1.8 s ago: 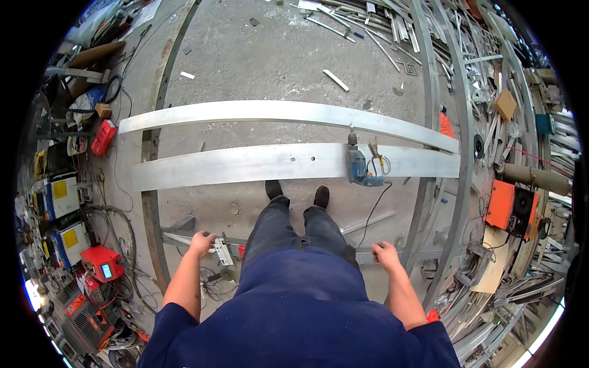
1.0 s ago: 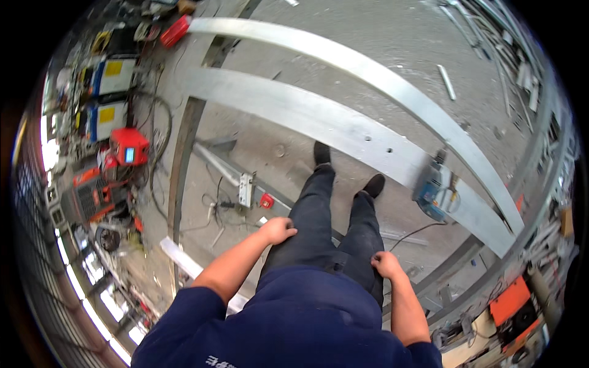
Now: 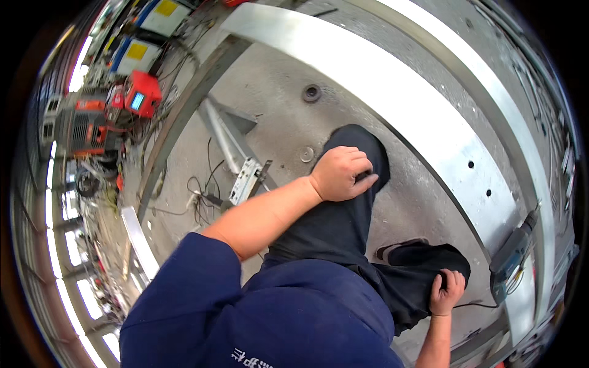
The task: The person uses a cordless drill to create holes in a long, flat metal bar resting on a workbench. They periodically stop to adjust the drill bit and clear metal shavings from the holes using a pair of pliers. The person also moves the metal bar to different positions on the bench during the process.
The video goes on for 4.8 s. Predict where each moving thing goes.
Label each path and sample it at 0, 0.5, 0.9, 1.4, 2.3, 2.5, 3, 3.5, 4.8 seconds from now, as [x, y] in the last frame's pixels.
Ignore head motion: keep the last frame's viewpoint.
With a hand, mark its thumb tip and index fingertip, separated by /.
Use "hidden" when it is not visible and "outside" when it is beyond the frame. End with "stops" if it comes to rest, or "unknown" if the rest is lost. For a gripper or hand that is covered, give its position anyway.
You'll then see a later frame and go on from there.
blue and gray electric drill: [511, 258] [511, 258] [511, 258] [511, 258] [506, 243] [507, 255] [406, 265] hidden hidden
small hole saw bit: [537, 207] hidden hidden hidden [538, 216] [555, 231] [443, 259] hidden hidden
slim hole saw bit: hidden [248, 197] [248, 197] [232, 185] [189, 156] [264, 131] [446, 285] hidden hidden
left hand: [369, 177]/[361, 174] [210, 204]/[213, 209] [261, 203]/[258, 203] [262, 202]/[258, 202] [189, 154]/[194, 153] [253, 133]/[264, 122] [413, 289]/[420, 271] [415, 294]/[423, 283] [420, 290]/[422, 283]
right hand: [439, 277]/[443, 273] [436, 245]/[439, 240] [449, 261]/[453, 256] [436, 272]/[442, 273] [506, 238]/[522, 238] [503, 252]/[527, 254] [375, 276]/[408, 262] [415, 309]/[425, 300] [436, 286]/[439, 283]

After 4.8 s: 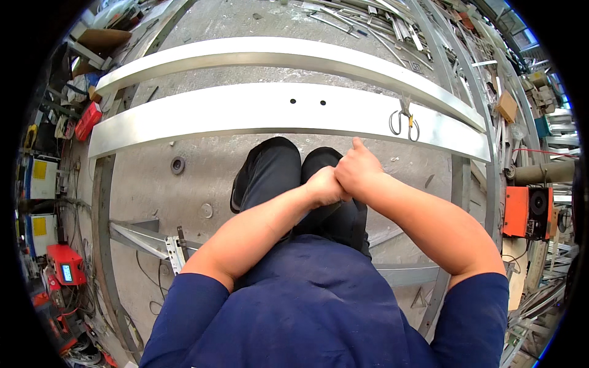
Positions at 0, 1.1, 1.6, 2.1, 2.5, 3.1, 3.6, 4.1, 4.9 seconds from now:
small hole saw bit: hidden hidden [367, 149] [367, 121] stops
slim hole saw bit: hidden hidden [354, 160] [349, 163] [345, 166] [368, 161] [347, 161] [342, 165] [340, 166]
left hand: [349, 198]/[347, 194] [346, 197]/[343, 192] [339, 197]/[335, 192] [334, 193]/[329, 187] [331, 193]/[328, 185] [334, 199]/[333, 192] stops
right hand: [352, 182]/[353, 178] [350, 173]/[345, 167] [360, 152]/[357, 154] [367, 126]/[374, 122] [347, 166]/[341, 158] [355, 163]/[354, 158] [338, 171]/[338, 165] [339, 181]/[331, 157] [349, 187]/[345, 164]

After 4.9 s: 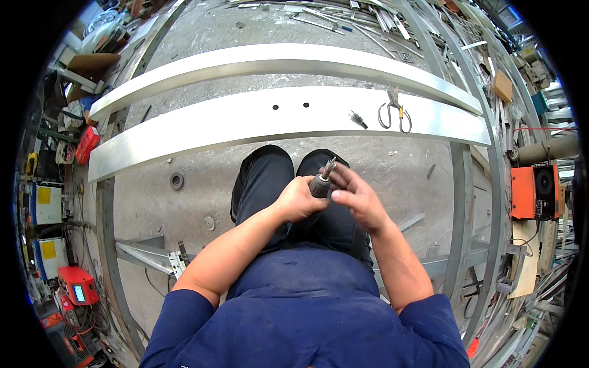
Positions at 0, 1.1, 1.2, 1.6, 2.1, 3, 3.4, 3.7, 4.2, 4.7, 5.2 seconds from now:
blue and gray electric drill: [317, 191] [322, 191] [320, 191] [320, 191] [318, 189] [323, 183] [307, 201] [295, 200] [294, 197] [292, 193] [308, 229]
slim hole saw bit: [329, 168] [334, 169] [330, 167] [335, 168] [330, 166] [378, 108] [366, 119] stops
long black twist drill bit: hidden hidden hidden hidden hidden [193, 296] [193, 296] [193, 296] [193, 296] [169, 292] [138, 284]
left hand: [326, 202]/[322, 197] [329, 202]/[326, 195] [328, 202]/[325, 195] [327, 204]/[319, 201] [327, 200]/[320, 195] [327, 201]/[323, 179] [156, 252]/[159, 251] [185, 293]/[189, 293] [206, 290]/[215, 292] [213, 299]/[215, 298] [141, 280]/[138, 277]
right hand: [337, 189]/[333, 166] [327, 197]/[325, 171] [325, 197]/[322, 173] [326, 172]/[328, 174] [354, 175]/[365, 157] [360, 116]/[365, 111] [316, 165]/[307, 165] [291, 162]/[289, 166] [264, 153]/[275, 157] [279, 159]/[283, 163] [326, 205]/[323, 194]

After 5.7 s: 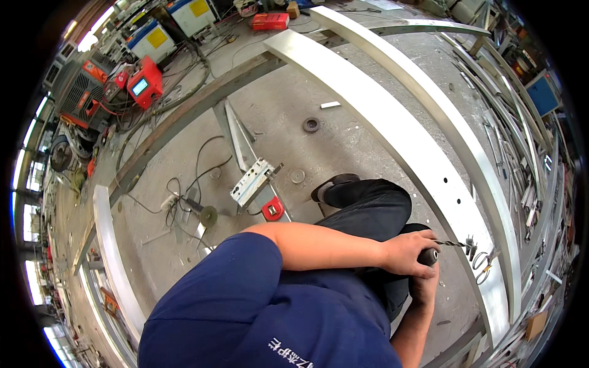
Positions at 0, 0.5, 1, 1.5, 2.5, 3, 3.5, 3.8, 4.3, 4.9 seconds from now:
blue and gray electric drill: [423, 260] [426, 255] [426, 260] [413, 260] stops
long black twist drill bit: [448, 244] [455, 248] [466, 260] [477, 272] [455, 252] [446, 250] [470, 271] [465, 253] [452, 256] [443, 255]
left hand: [429, 270]/[436, 249] [432, 268]/[435, 251] [413, 279]/[421, 263] [413, 277]/[414, 267] [413, 279]/[416, 264] [411, 277]/[416, 263] [410, 278]/[415, 266] [411, 277]/[417, 263] [411, 276]/[418, 263] [411, 278]/[412, 266]
right hand: [412, 260]/[418, 245] [451, 250]/[446, 236] [420, 260]/[443, 238] [481, 267]/[472, 264] [452, 248]/[441, 250] [426, 263]/[453, 241] [473, 264]/[466, 258] [466, 248]/[455, 244] [452, 248]/[442, 245] [462, 286]/[453, 269]

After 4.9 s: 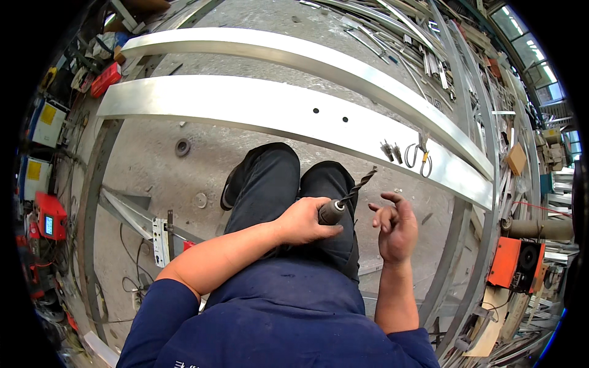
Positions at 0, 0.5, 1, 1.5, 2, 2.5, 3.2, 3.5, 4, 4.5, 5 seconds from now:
blue and gray electric drill: [329, 214] [327, 213] [331, 210] [319, 224] [313, 230] [314, 234] [286, 204] [280, 199] [298, 163] [390, 100] [424, 74]
long black twist drill bit: [359, 185] [357, 184] [361, 182] [386, 182] [380, 180] [384, 185] [279, 134] [268, 158] [293, 150] [287, 19] [335, 2]
left hand: [337, 232]/[332, 219] [338, 228]/[331, 218] [333, 230]/[334, 222] [347, 228]/[345, 222] [344, 226]/[338, 221] [346, 229]/[340, 225] [299, 196]/[299, 192] [289, 201]/[289, 194] [308, 177]/[310, 171] [329, 44]/[341, 58] [382, 34]/[385, 56]
right hand: [397, 205]/[376, 194] [359, 211]/[348, 194] [353, 216]/[351, 202] [352, 208]/[356, 212] [348, 205]/[352, 206] [350, 211]/[353, 210] [353, 200]/[368, 178] [327, 193]/[333, 179] [332, 205]/[332, 189] [441, 173]/[411, 98] [489, 132]/[440, 69]

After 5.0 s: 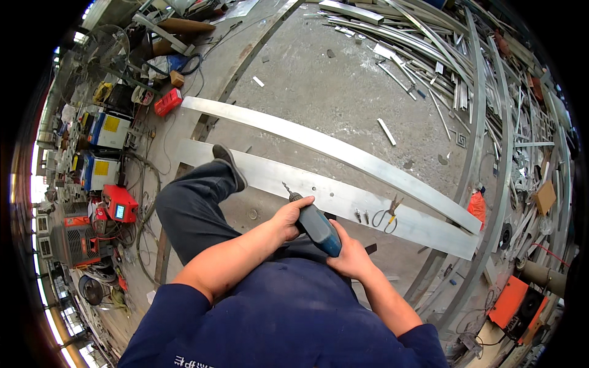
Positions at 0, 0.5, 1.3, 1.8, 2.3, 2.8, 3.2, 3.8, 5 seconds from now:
blue and gray electric drill: [318, 227] [309, 215] [309, 201] [306, 198] [305, 199] [307, 198] [302, 196] [313, 194] [312, 191]
long black twist drill bit: [286, 188] [298, 183] [293, 181] [290, 178] [290, 178] [291, 178] [289, 176] [295, 177] [290, 178]
left hand: [312, 197]/[316, 204] [312, 195]/[316, 201] [312, 197]/[307, 203] [308, 192]/[301, 199] [308, 191]/[303, 199] [312, 188]/[315, 198] [306, 185]/[311, 196] [317, 185]/[320, 198] [314, 182]/[318, 196]
right hand: [330, 259]/[333, 220] [322, 239]/[325, 206] [320, 225]/[320, 194] [317, 221]/[317, 192] [317, 221]/[317, 192] [313, 215]/[315, 187] [306, 211]/[311, 185] [318, 205]/[319, 180] [322, 199]/[317, 178]

